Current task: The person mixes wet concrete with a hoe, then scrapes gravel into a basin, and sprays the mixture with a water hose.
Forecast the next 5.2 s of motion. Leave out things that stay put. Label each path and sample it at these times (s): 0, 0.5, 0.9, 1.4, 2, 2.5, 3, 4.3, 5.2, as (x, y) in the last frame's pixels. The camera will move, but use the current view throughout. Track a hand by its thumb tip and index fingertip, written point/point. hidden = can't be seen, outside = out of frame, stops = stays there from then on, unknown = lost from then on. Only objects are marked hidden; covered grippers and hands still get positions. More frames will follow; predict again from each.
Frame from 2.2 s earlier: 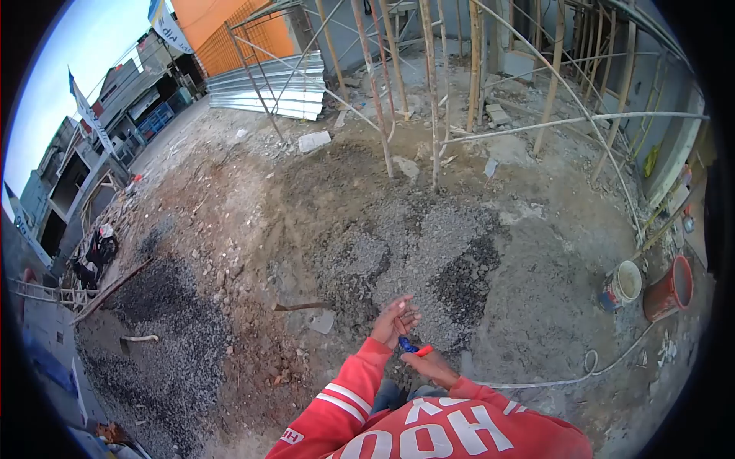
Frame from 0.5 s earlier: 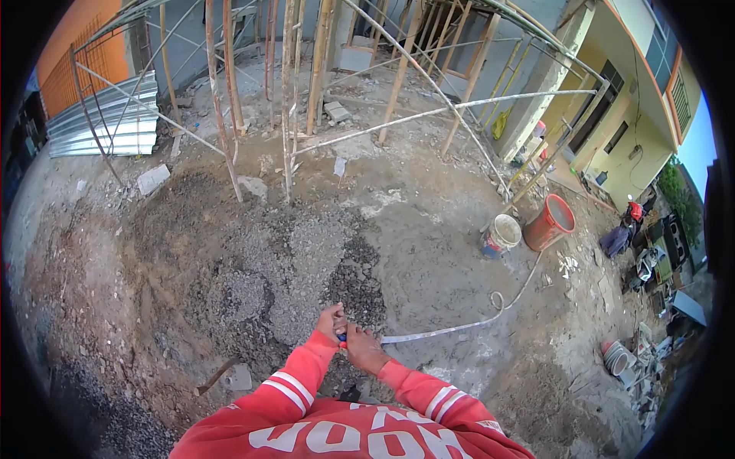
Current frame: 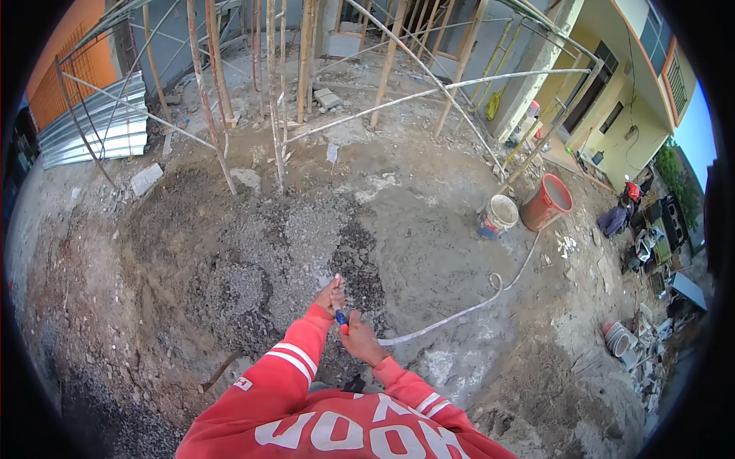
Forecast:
white water hose with blue and red nozzle: (342, 321) (351, 323) (349, 311) (346, 337) (332, 342) (328, 329) (375, 316) (346, 334) (375, 357)
left hand: (335, 278)/(341, 280) (323, 281)/(328, 288) (371, 335)/(371, 323) (362, 341)/(362, 337) (350, 345)/(346, 347) (344, 337)/(344, 339) (360, 338)/(361, 330) (301, 296)/(306, 306) (267, 365)/(267, 361)
right hand: (339, 330)/(352, 320) (347, 330)/(360, 322) (344, 319)/(358, 311) (340, 327)/(350, 310) (300, 310)/(310, 318) (330, 337)/(333, 327) (365, 322)/(373, 326) (339, 335)/(350, 333) (371, 357)/(380, 354)

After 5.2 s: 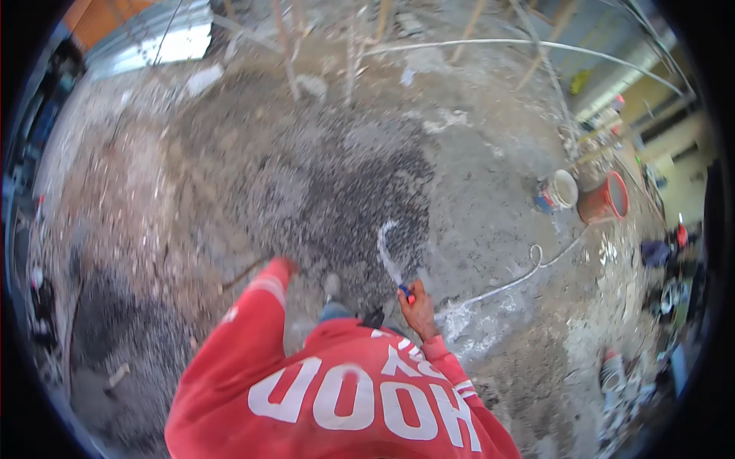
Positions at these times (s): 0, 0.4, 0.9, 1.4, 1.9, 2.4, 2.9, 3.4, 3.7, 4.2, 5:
white water hose with blue and red nozzle: (407, 294) (415, 299) (428, 305) (411, 291) (411, 268) (393, 272) (401, 268) (392, 270) (400, 274) (399, 285) (376, 229)
left hand: (294, 274)/(295, 271) (454, 99)/(448, 95) (461, 139)/(461, 133) (277, 351)/(275, 351) (313, 286)/(313, 284) (389, 230)/(392, 233) (298, 285)/(296, 284) (307, 295)/(306, 296) (319, 273)/(321, 275) (310, 288)/(310, 291) (297, 348)/(301, 348)
right hand: (402, 292)/(412, 291) (408, 294)/(414, 295) (413, 299)/(420, 298) (402, 289)/(412, 287) (403, 266)/(412, 264) (387, 275)/(398, 273) (392, 263)/(403, 262) (385, 267)/(395, 259) (394, 274)/(404, 261) (391, 282)/(395, 274) (373, 230)/(374, 224)

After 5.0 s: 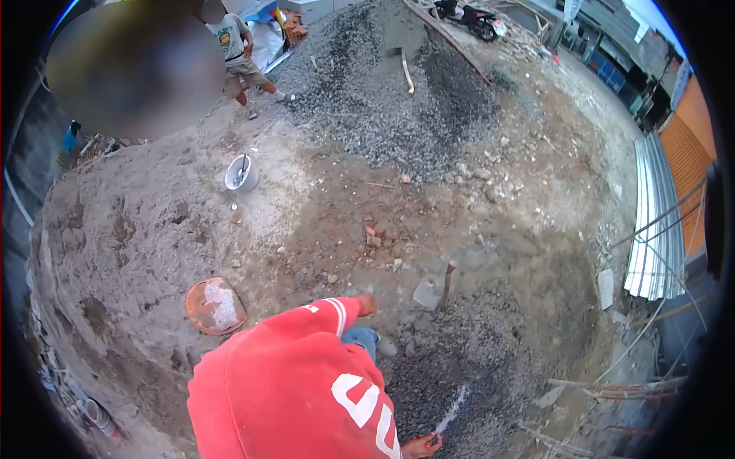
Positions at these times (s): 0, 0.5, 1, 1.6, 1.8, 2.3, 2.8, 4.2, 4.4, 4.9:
white water hose with blue and red nozzle: (434, 438) (411, 436) outside outside outside outside (398, 453) (431, 424) (438, 420) (453, 415)
left hand: (373, 309)/(369, 309) (343, 329)/(338, 325) (407, 341)/(404, 340) (400, 336)/(397, 335) (412, 335)/(409, 333) (408, 351)/(406, 351) (409, 337)/(407, 337) (438, 402)/(435, 406) (451, 394)/(450, 399) (394, 321)/(392, 321)
right hand: (436, 436)/(438, 438) (413, 433)/(417, 434) outside outside outside outside (404, 450)/(406, 454) (435, 420)/(440, 424) (442, 416)/(447, 419) (458, 410)/(462, 413)

